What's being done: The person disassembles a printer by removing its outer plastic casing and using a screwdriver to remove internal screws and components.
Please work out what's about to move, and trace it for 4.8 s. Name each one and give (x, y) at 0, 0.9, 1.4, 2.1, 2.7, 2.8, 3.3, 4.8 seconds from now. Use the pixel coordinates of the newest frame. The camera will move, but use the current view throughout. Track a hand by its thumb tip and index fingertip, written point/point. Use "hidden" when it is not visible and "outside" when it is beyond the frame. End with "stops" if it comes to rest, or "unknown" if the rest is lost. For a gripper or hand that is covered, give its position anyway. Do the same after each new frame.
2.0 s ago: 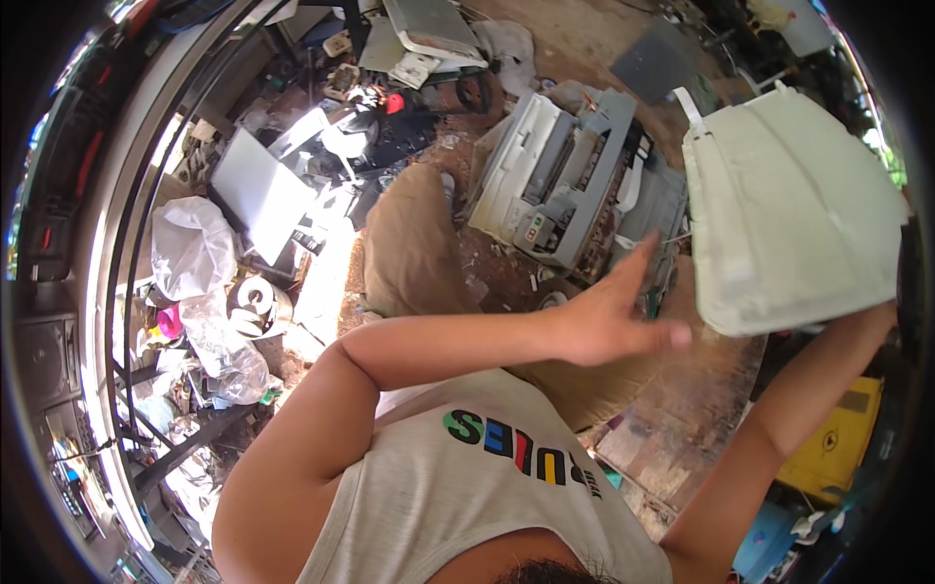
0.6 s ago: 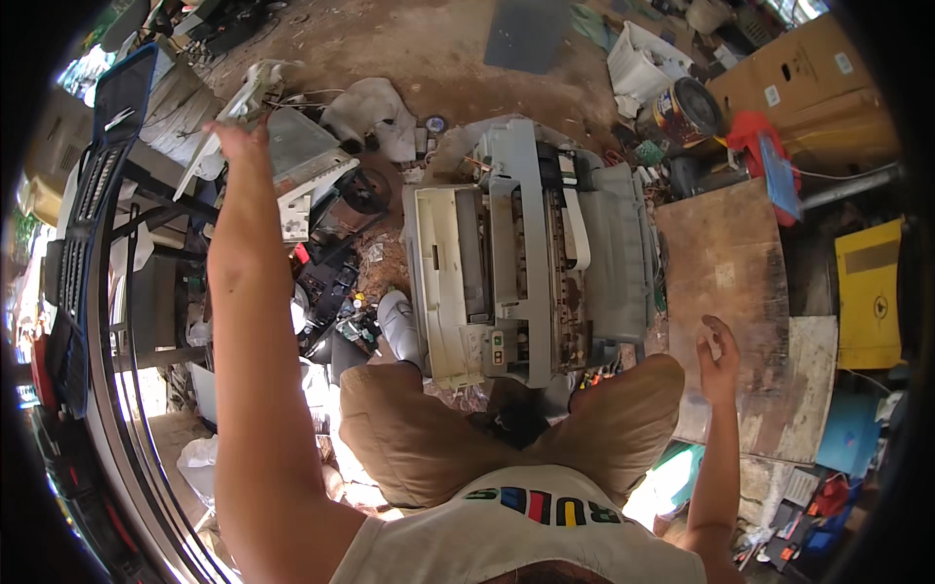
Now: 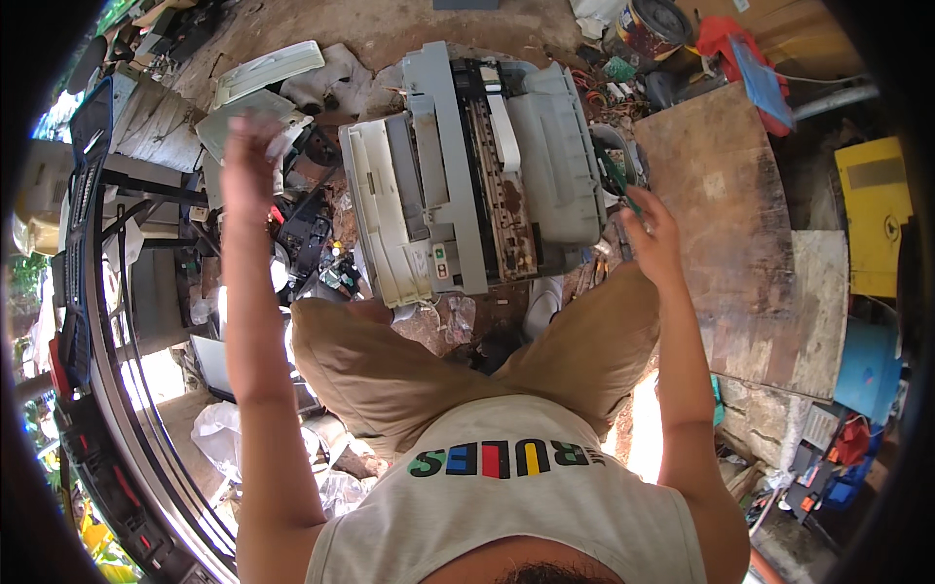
printer chassis with rusty mechanism: (497, 175) (500, 180) (500, 177) (487, 178) (482, 178) (485, 175) (475, 172) (402, 178)
gray printer top casing frame: (450, 168) (447, 173) (438, 163) (424, 172) (318, 130) (316, 132) (306, 132) (493, 137)
left hand: (237, 129)/(252, 119) (483, 260)/(438, 203) (462, 209)/(419, 165) (429, 199)/(401, 172) (294, 135)/(310, 111) (291, 132)/(311, 107) (270, 148)/(299, 120) (403, 105)/(400, 101)
right hand: (622, 212)/(628, 190) (586, 194)/(586, 192) (585, 190)/(581, 195) (590, 190)/(587, 193) (587, 186)/(587, 178) (589, 187)/(590, 176) (587, 190)/(589, 181) (545, 192)/(517, 127)

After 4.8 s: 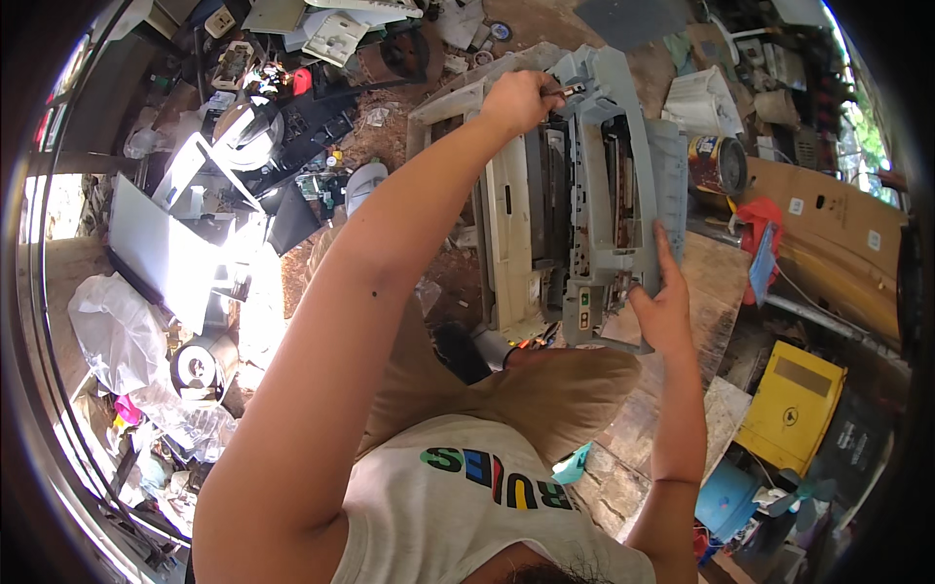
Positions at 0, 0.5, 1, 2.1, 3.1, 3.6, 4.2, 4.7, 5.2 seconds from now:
printer chassis with rusty mechanism: (599, 212) (599, 212) (594, 202) (599, 182) (588, 187) (586, 199) (660, 260) stops
gray printer top casing frame: (614, 197) (619, 191) (652, 181) (653, 21) (571, 40) (578, 50) (585, 61) (644, 86) (593, 28)
cream and gray printer paper tray: (517, 226) (517, 226) (517, 226) (517, 226) (544, 275) (545, 284) (602, 332) (526, 269) (544, 273)
left hand: (559, 99)/(554, 90) (523, 113)/(509, 101) (522, 142)/(516, 107) (518, 155)/(520, 117) (507, 190)/(495, 158) (508, 203)/(464, 159) (624, 73)/(626, 0) (646, 136)/(661, 69) (636, 52)/outside
right hand: (642, 286)/(659, 223) (656, 286)/(673, 217) (705, 245)/(706, 174) outside outside unknown

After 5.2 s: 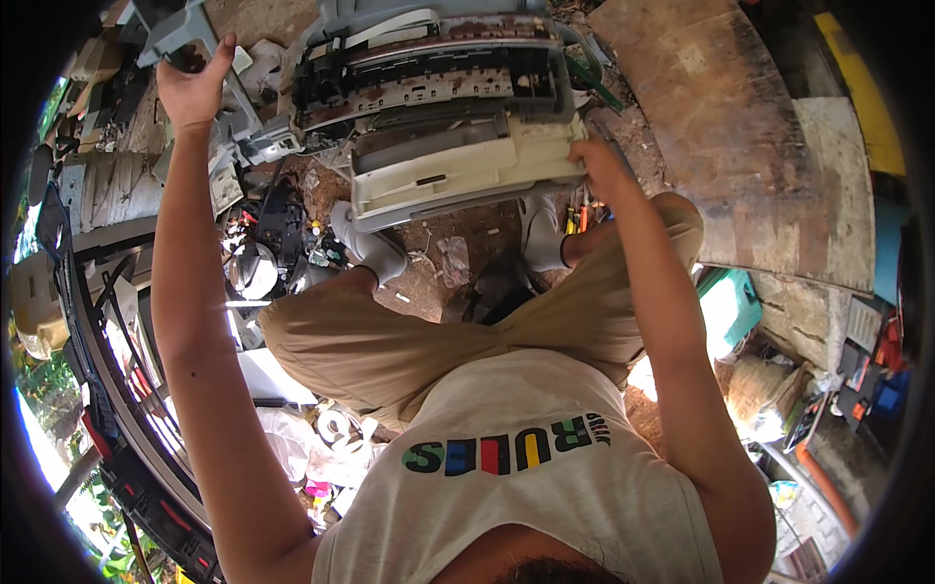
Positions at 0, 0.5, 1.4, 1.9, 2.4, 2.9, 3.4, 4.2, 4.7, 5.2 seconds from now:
gray printer top casing frame: (216, 70) (271, 40) (300, 8) (274, 34) (297, 100) (314, 140) (309, 155) (189, 134) (208, 123) (169, 132)
cream and gray printer paper tray: (465, 164) (474, 159) (570, 143) (371, 233) (174, 269) (167, 138) (82, 262) (82, 262) hidden hidden
left hand: (235, 39)/(196, 45) (303, 28)/(243, 33) (319, 37)/(242, 14) (345, 64)/(266, 21) (379, 187)/(388, 152) (477, 146)/(491, 104) (415, 135)/(383, 76) (312, 98)/(208, 73) (324, 90)/(221, 76) (274, 127)/(186, 111)
right hand: (568, 152)/(561, 144) (503, 152)/(496, 148) (636, 147)/(640, 126) (521, 146)/(524, 80) (187, 181)/(204, 177) (179, 94)/(187, 102) (110, 209)/(141, 146) (346, 30)/(194, 70) (355, 18)/(188, 46) (222, 35)/(133, 116)

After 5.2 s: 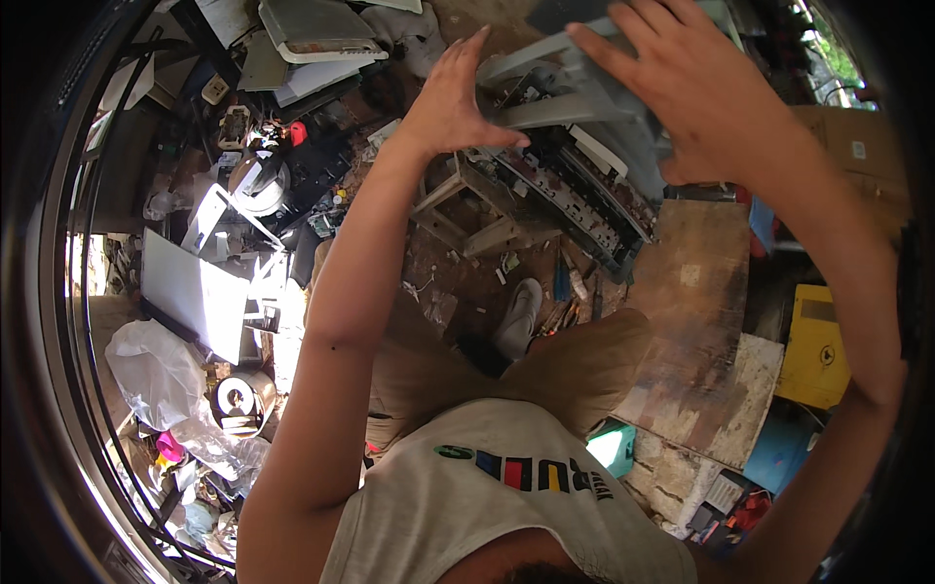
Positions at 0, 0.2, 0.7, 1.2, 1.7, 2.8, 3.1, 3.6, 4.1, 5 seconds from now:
printer chassis with rusty mechanism: (579, 181) (579, 181) (579, 181) (594, 150) (580, 151) (568, 163) (568, 162) (553, 171) (564, 167) (562, 173)
gray printer top casing frame: (577, 80) (526, 82) (346, 61) (346, 131) (294, 129) (324, 33) stops
left hand: (517, 132)/(483, 28) (538, 109)/(508, 30) (390, 84)/(363, 42) (323, 126)/(330, 118) (315, 120)/(299, 119) (445, 75)/(431, 73) (459, 127)/(446, 134) (447, 164)/(434, 175) (477, 147)/(462, 129) (510, 120)/(506, 109)
right hand: (675, 121)/(583, 24) (576, 42)/(538, 12) (515, 121)/(535, 97) (505, 120)/(526, 92) (504, 117)/(525, 87) (675, 277)/(677, 270) (648, 234)/(630, 232) (656, 211)/(643, 210) (648, 217)/(656, 207) (626, 325)/(628, 320)

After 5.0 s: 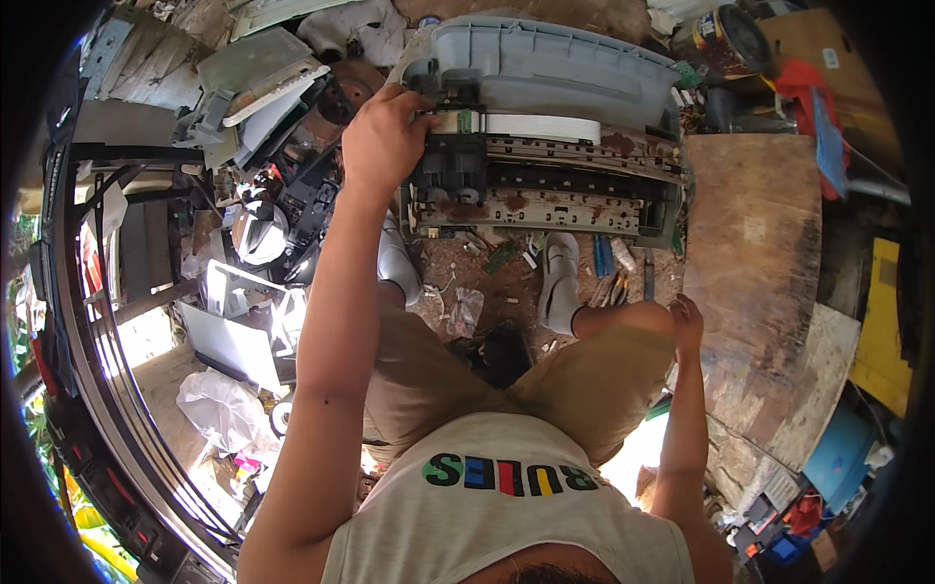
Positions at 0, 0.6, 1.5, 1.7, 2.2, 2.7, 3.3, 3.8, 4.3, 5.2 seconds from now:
blue-handled screwdriver: hidden hidden (623, 328) (623, 328) (617, 314) (697, 303) (759, 267) (738, 188) (733, 186) (722, 176)
left hand: (433, 117)/(425, 104) (428, 116)/(420, 104) (582, 181)/(587, 169) (564, 228)/(571, 224) (530, 287)/(540, 280) (654, 298)/(671, 259) (591, 202)/(584, 187) (528, 155)/(536, 84) (527, 152)/(535, 99) (529, 151)/(534, 100)
right hand: (673, 304)/(676, 296) (657, 304)/(660, 296) (615, 338)/(621, 335) (607, 333)/(609, 334) (595, 321)/(607, 323) (676, 320)/(687, 308) (752, 266)/(758, 252) (734, 186)/(739, 179) (736, 186)/(741, 177) (728, 169)/(735, 168)

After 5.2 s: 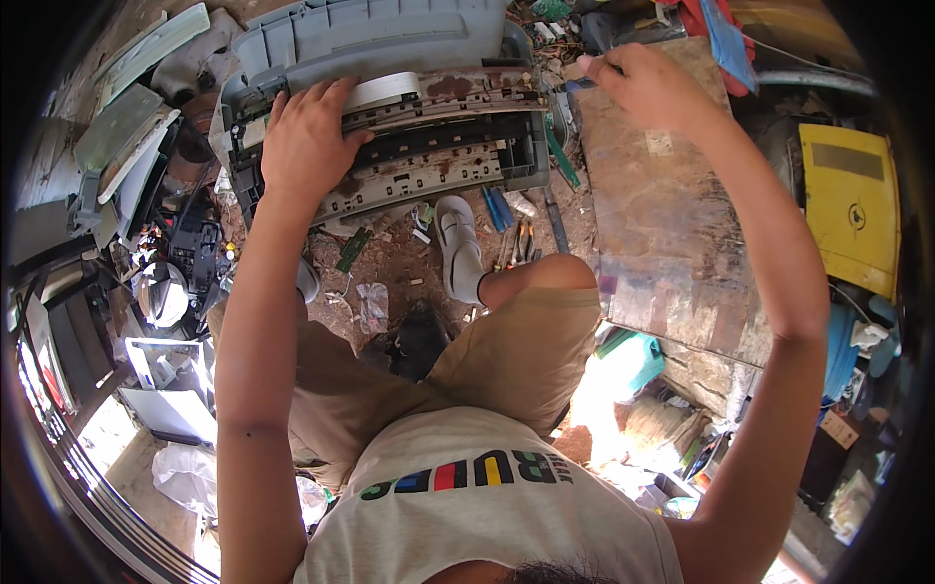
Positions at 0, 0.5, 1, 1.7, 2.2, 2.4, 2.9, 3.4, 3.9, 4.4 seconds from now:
right hand: (595, 77)/(606, 74) (590, 77)/(606, 82) (584, 95)/(576, 72) (591, 77)/(579, 53) (598, 78)/(588, 44) (591, 80)/(584, 46) (604, 80)/(586, 45) (594, 77)/(577, 37) (589, 76)/(576, 34) (593, 75)/(581, 39)

